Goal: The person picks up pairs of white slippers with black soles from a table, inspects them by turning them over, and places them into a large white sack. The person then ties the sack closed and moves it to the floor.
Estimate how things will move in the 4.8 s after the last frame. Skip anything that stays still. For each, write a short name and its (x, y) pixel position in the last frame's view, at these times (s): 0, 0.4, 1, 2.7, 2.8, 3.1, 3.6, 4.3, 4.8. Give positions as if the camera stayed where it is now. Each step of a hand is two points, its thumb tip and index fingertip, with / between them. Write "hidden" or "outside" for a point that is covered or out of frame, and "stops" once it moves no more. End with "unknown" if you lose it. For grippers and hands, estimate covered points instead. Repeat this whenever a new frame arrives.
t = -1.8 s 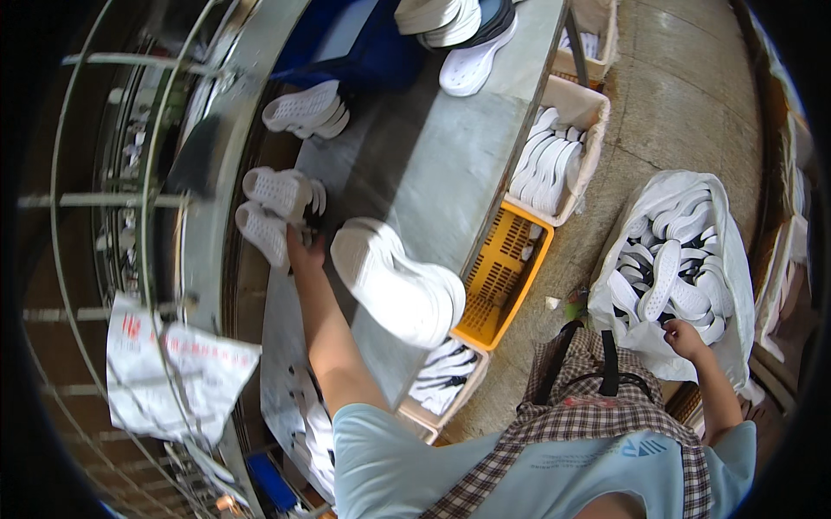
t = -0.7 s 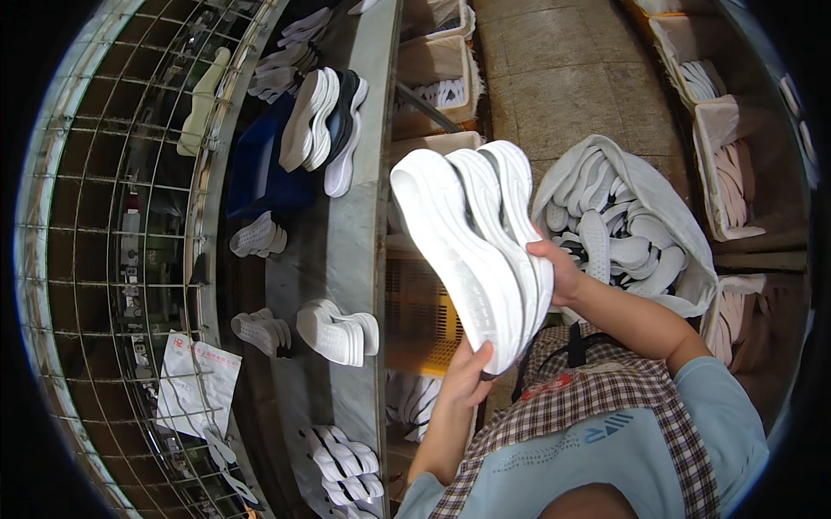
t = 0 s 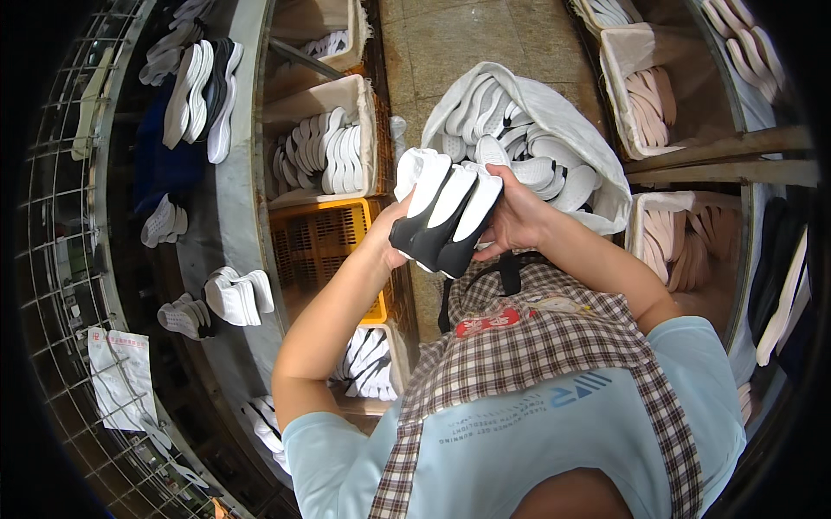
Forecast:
stack of white soles with black treads: (445, 211) (448, 215) (409, 167) (413, 202) (414, 203) (416, 210) (477, 174) (461, 202) (430, 221)
left hand: (423, 178)/(451, 188) (438, 189)/(461, 191) (381, 179)/(377, 152) (383, 203)/(406, 186) (385, 203)/(407, 188) (390, 203)/(412, 190) (347, 242)/(395, 208) (309, 259)/(366, 208) (320, 263)/(357, 213)
right hand: (487, 163)/(455, 199) (490, 167)/(459, 203) (467, 173)/(441, 151) (486, 173)/(452, 164) (491, 178)/(455, 168) (491, 207)/(459, 176) (523, 178)/(464, 156) (519, 201)/(464, 185) (489, 220)/(439, 192)

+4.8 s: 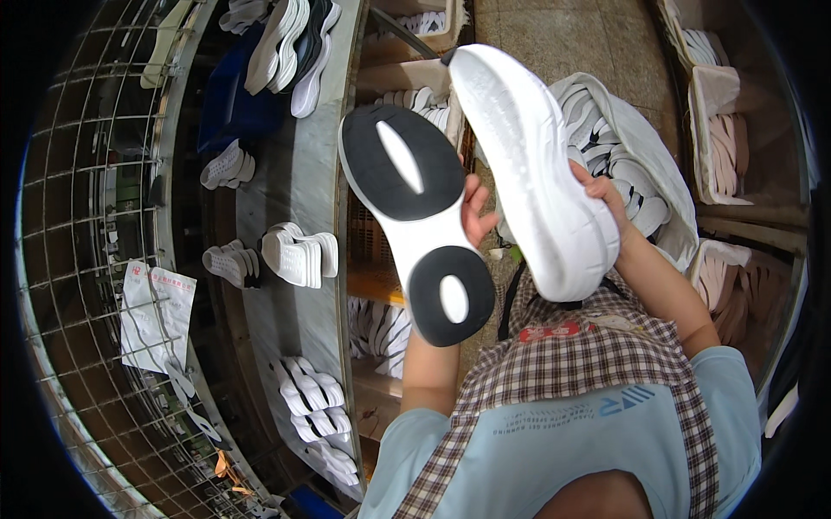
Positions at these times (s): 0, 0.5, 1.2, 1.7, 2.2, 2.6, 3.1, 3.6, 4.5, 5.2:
large white woven sack: (621, 169) (621, 169) (621, 169) (621, 169) (621, 169) (580, 167) (564, 171) (638, 83) outside hidden
stack of white soles with black treads: (535, 179) (504, 213) (515, 218) (591, 224) (615, 204) stops
second stack of white soles with black treads: (299, 254) (299, 254) (299, 260) (521, 217) (566, 186) stops
left hand: (421, 194)/(464, 157) (425, 227)/(388, 213) (291, 275)/(306, 260) (509, 229)/(502, 221) (563, 243)/(546, 239) (544, 279)/(543, 281) (544, 308)/(540, 306) (525, 270)/(520, 259) outside outside
right hand: (587, 192)/(540, 160) (514, 214)/(500, 190) (542, 232)/(518, 193) (600, 224)/(601, 206) (627, 164)/(628, 142) (637, 126)/(634, 121) (653, 146)/(651, 150) (691, 135)/(686, 142) unknown

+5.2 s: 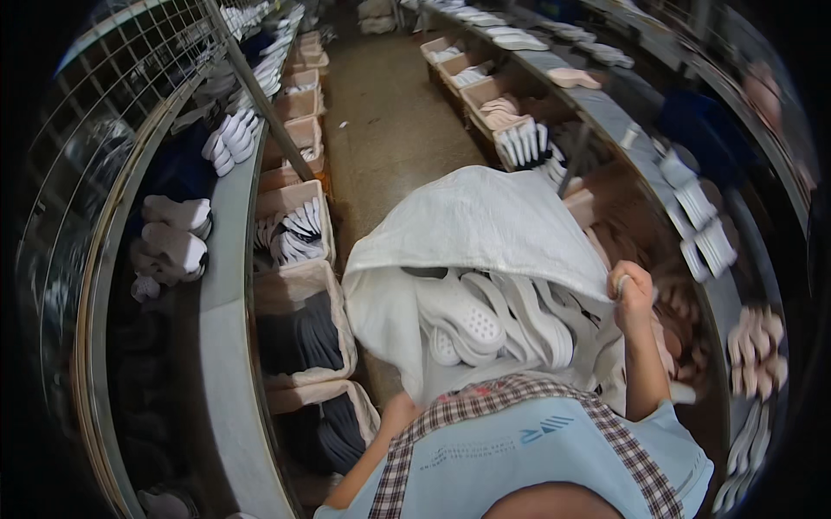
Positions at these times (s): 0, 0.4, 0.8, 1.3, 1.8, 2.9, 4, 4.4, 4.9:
large white woven sack: (487, 279) (422, 151) (397, 77) (375, 45) (364, 29) (355, 10) (339, 2) outside (330, 1)
left hand: (430, 410)/(427, 404) (382, 244)/(379, 244) (361, 122)/(364, 123) (344, 71)/(345, 74) (339, 53)/(338, 55) (340, 20)/(341, 23) (330, 13)/(330, 14) (325, 9)/(325, 10) (323, 10)/(323, 11)
right hand: (622, 279)/(619, 292) (493, 104)/(491, 110) (461, 48)/(460, 50) (403, 19)/(403, 21) (390, 9)/(388, 10) outside outside outside outside

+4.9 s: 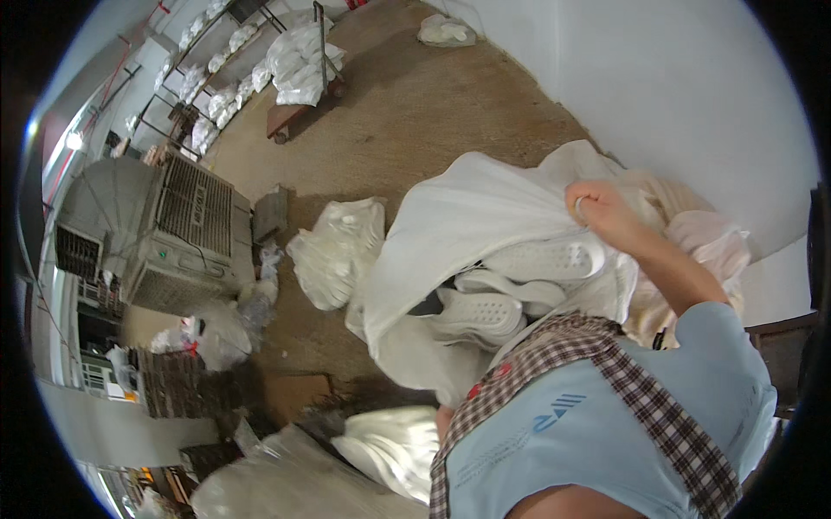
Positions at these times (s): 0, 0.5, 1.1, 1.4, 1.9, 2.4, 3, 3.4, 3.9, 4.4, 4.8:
large white woven sack: (487, 259) (454, 127) (451, 67) (479, 54) (499, 86) (495, 77) (508, 88) (508, 88) (509, 87) (511, 95) (509, 102)
left hand: (470, 401)/(464, 392) (426, 230)/(423, 227) (410, 106)/(411, 109) (423, 79)/(426, 81) (444, 88)/(443, 93) (461, 69)/(465, 73) (491, 83)/(490, 91) (487, 75)/(490, 78) (480, 86)/(483, 86) (501, 94)/(508, 93) (495, 95)/(497, 96)
right hand: (584, 210)/(583, 220) (541, 91)/(537, 94) (537, 58)/(535, 58) (544, 66)/(544, 68) (551, 100)/(547, 98) (534, 85)/(531, 83) (470, 81)/(476, 78) (487, 95)/(490, 90) (496, 89)/(498, 92) (493, 87)/(494, 96) (507, 97)/(506, 107)

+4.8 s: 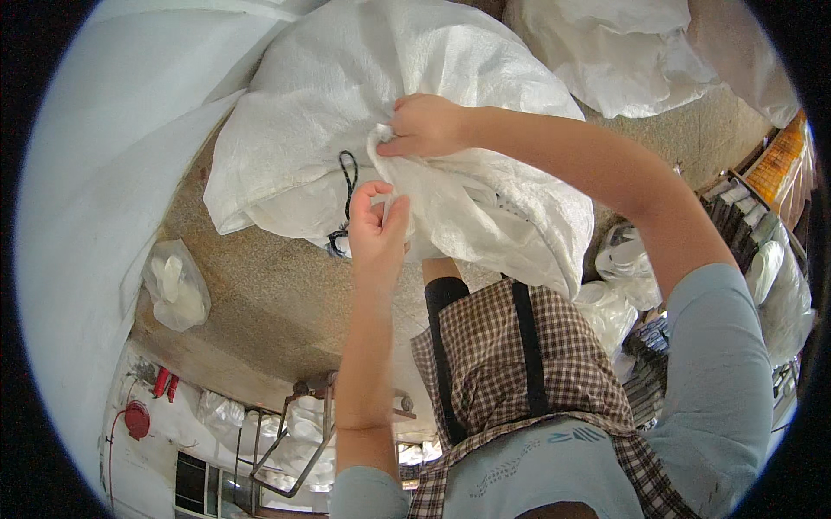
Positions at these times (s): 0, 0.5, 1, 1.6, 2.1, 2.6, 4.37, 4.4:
large white woven sack: (403, 143) (415, 132) (453, 124) (491, 128) (533, 143) (523, 137) (537, 127) (536, 127)
left hand: (403, 198)/(385, 184) (423, 183)/(402, 164) (445, 188)/(440, 193) (441, 183)/(444, 197) (457, 224)/(461, 210) (432, 192)/(410, 192) (460, 153)/(459, 149) (460, 154)/(459, 149)
right hand: (384, 153)/(413, 146) (404, 148)/(405, 131) (461, 190)/(450, 177) (486, 159)/(464, 154) (489, 201)/(476, 173) (522, 197)/(508, 185) (509, 163)/(512, 152) (504, 159)/(507, 149)

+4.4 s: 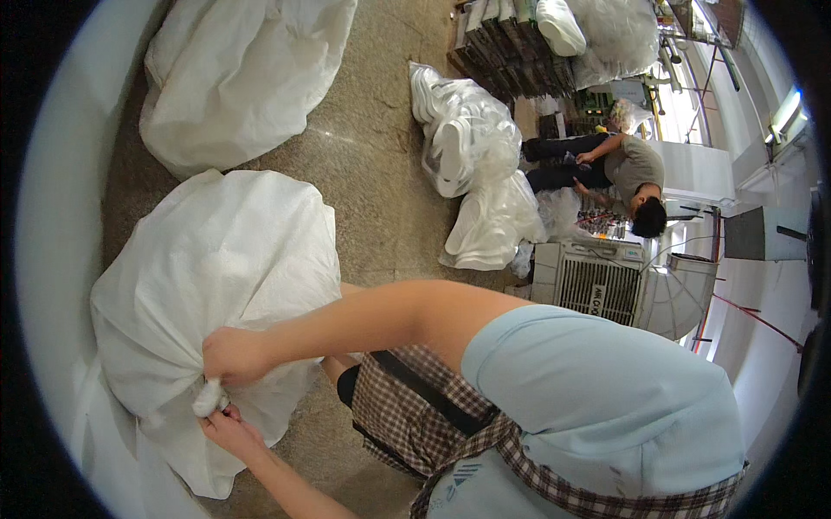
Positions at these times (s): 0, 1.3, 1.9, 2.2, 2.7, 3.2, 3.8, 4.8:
large white woven sack: (217, 318) (214, 307) (223, 302) (224, 301) (228, 303) (226, 303) (227, 304) (204, 327)
left hand: (212, 406)/(210, 402) (213, 373)/(196, 366) (235, 375)/(220, 364) (237, 367)/(216, 360) (231, 358)/(218, 339) (217, 366)/(212, 365) (218, 333)/(213, 359) (333, 457)/(337, 458)
right hand: (223, 383)/(218, 374) (208, 374)/(193, 350) (232, 370)/(212, 352) (234, 372)/(217, 346) (249, 372)/(257, 358) (244, 362)/(255, 358) (259, 368)/(268, 366) (413, 206)/(411, 210)

